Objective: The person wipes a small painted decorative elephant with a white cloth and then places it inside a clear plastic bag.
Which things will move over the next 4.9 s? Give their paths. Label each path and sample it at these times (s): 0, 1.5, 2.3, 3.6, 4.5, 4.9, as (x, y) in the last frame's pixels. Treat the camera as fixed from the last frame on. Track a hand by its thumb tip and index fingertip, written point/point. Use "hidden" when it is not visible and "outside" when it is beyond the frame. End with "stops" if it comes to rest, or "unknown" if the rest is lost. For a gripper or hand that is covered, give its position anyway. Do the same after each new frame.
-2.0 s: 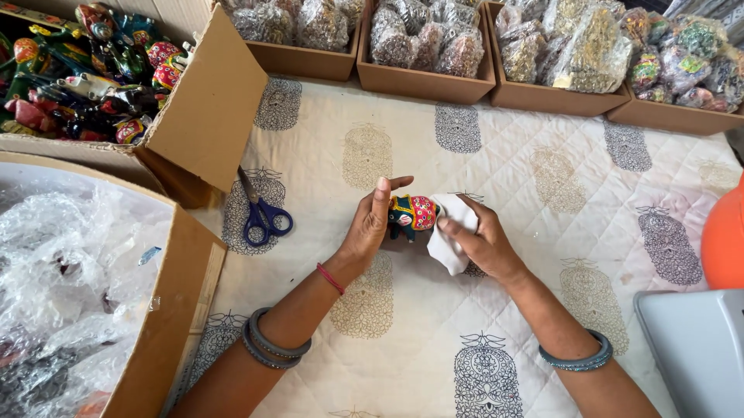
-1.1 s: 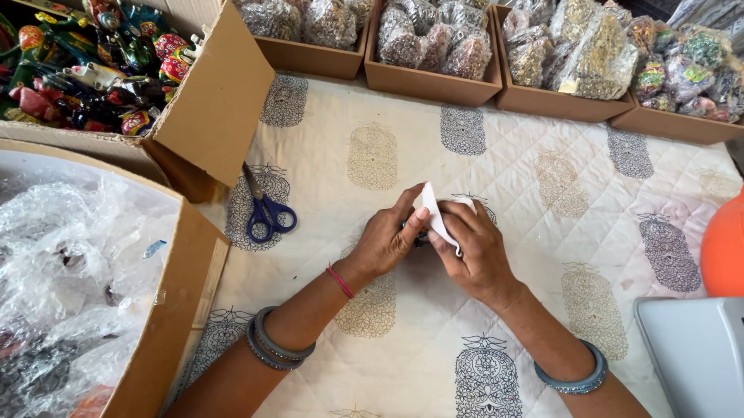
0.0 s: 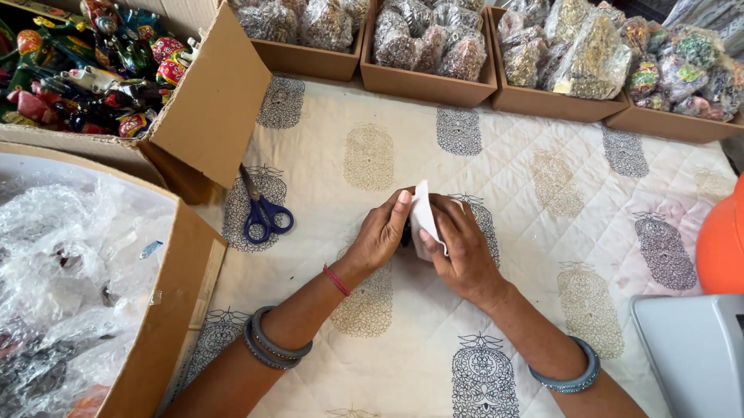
small painted elephant figurine: (408, 230) (421, 212) (414, 229) hidden (410, 224) (411, 224)
white cloth: (424, 221) (443, 220) (436, 228) (412, 238) (435, 232) (436, 236)
left hand: (403, 192)/(421, 193) (418, 196)/(416, 198) (420, 212)/(421, 185) (406, 193)/(401, 223) (395, 183)/(399, 211) (417, 202)/(410, 197)
right hand: (420, 229)/(424, 201) (425, 235)/(444, 204) (431, 230)/(438, 201) (410, 261)/(409, 242) (408, 254)/(432, 218) (408, 253)/(438, 232)

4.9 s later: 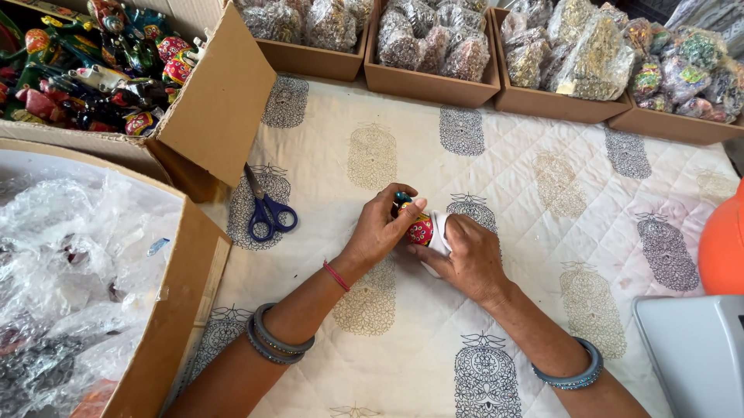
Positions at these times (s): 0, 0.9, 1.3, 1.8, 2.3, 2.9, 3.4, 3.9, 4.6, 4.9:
small painted elephant figurine: (415, 224) (410, 211) (411, 218) (408, 224) (413, 228) (413, 237) (408, 248) (422, 231) (442, 216) (433, 208)
white cloth: (439, 236) (437, 237) (449, 225) (419, 224) (446, 244) (435, 214) (429, 246) (452, 239) (465, 248) (471, 225)
left hand: (421, 202)/(414, 197) (410, 190)/(397, 176) (412, 193)/(402, 182) (405, 199)/(408, 191) (415, 202)/(414, 172) (422, 206)/(424, 188) (416, 197)/(426, 196) (418, 197)/(435, 198) (443, 228)/(435, 211) (439, 219)/(415, 206)
right hand: (411, 253)/(441, 232) (411, 265)/(432, 199) (442, 245)/(444, 200) (412, 248)/(417, 209) (438, 235)/(436, 221) (433, 231)/(435, 204) (399, 269)/(423, 236) (434, 241)/(438, 220) (466, 204)/(454, 217) (483, 200)/(475, 204)

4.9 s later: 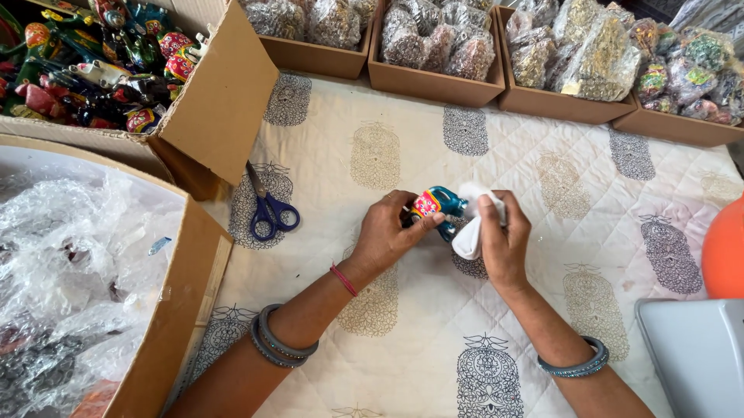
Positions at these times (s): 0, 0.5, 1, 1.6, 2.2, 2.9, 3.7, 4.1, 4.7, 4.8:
small painted elephant figurine: (436, 208) (424, 204) (424, 208) (421, 209) (415, 209) stops
white cloth: (474, 225) (447, 236) (449, 238) (445, 254) (442, 209) (424, 227) (427, 242) (422, 239) (440, 241) (444, 231)
left hand: (442, 219)/(418, 205) (437, 218)/(402, 208) (436, 214)/(404, 209) (433, 213)/(402, 202) (424, 205)/(400, 204) (416, 201)/(394, 201) (423, 203)/(397, 202) stops
right hand: (486, 201)/(478, 204) (435, 236)/(445, 214) (431, 235)/(446, 230) (429, 239)/(445, 238) (441, 222)/(447, 204) (426, 249)/(425, 227) (429, 251)/(430, 243) (418, 256)/(416, 233) (427, 243)/(435, 237) (436, 229)/(443, 220)

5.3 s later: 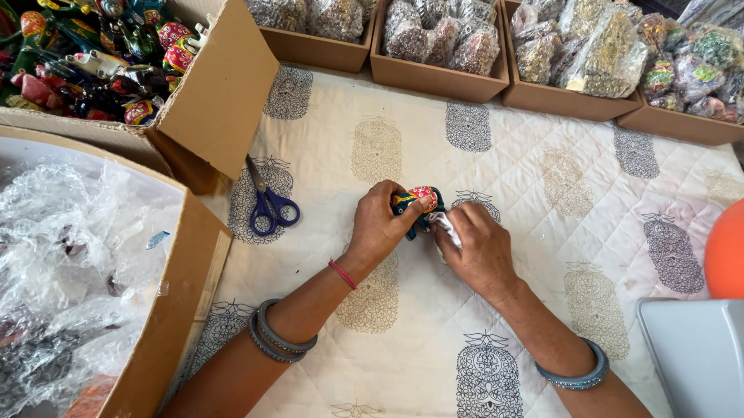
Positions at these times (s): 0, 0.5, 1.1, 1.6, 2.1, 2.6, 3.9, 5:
white cloth: (444, 230) (434, 233) (434, 237) (434, 237) (429, 245) (477, 206) (451, 222) (449, 222)
right hand: (437, 230)/(450, 222) (432, 243)/(439, 233) (433, 247)/(438, 238) (433, 247)/(440, 239) (426, 253)/(432, 248) (474, 204)/(488, 198) (454, 231)/(453, 214) (449, 243)/(437, 227)

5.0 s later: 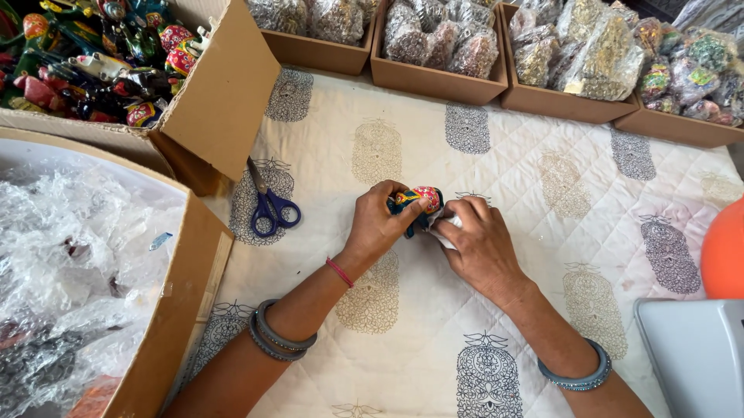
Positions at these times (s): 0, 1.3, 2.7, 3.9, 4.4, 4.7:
white cloth: (448, 223) (445, 221) (424, 234) (437, 227) stops
left hand: (426, 202)/(405, 194) (437, 241)/(431, 205) (418, 190)/(416, 199) stops
right hand: (448, 244)/(436, 228) (443, 228)/(435, 209) (428, 249)/(424, 241) (431, 237)/(421, 224) (430, 238)/(421, 224) (437, 236)/(429, 224)

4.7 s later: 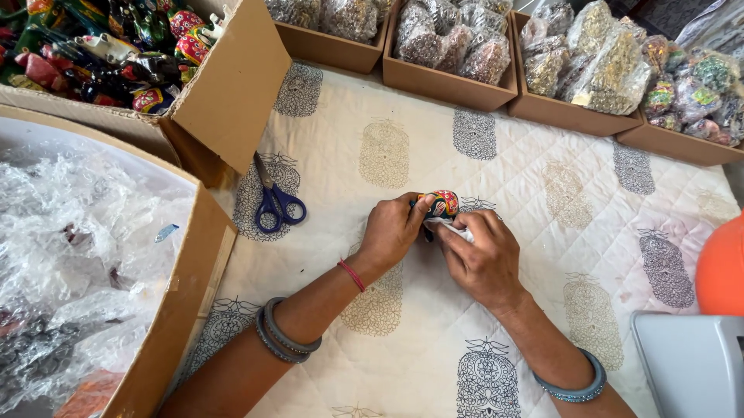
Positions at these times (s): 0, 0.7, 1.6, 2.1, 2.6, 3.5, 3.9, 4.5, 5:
small painted elephant figurine: (438, 207) (437, 207) (448, 220) (447, 216) (447, 215) (449, 216) (436, 208) (442, 215) (446, 215)
white cloth: (451, 230) (485, 229) (487, 221) (473, 240) (472, 249) (475, 198) (460, 221) (470, 224) (475, 235)
left hand: (432, 196)/(426, 203) (430, 194)/(426, 202) (431, 234)/(450, 206) (435, 225)/(432, 182) (453, 229)/(438, 192) (452, 230)/(439, 200) (447, 230)/(437, 196) (455, 231)/(438, 201) (454, 229)/(437, 199)
right hand: (445, 238)/(438, 226) (481, 220)/(479, 220) (481, 211)/(487, 196) (466, 211)/(484, 227) (463, 212)/(467, 222) (463, 197)/(471, 200) (460, 241)/(463, 221) (474, 230)/(467, 220) (478, 242)/(473, 232)

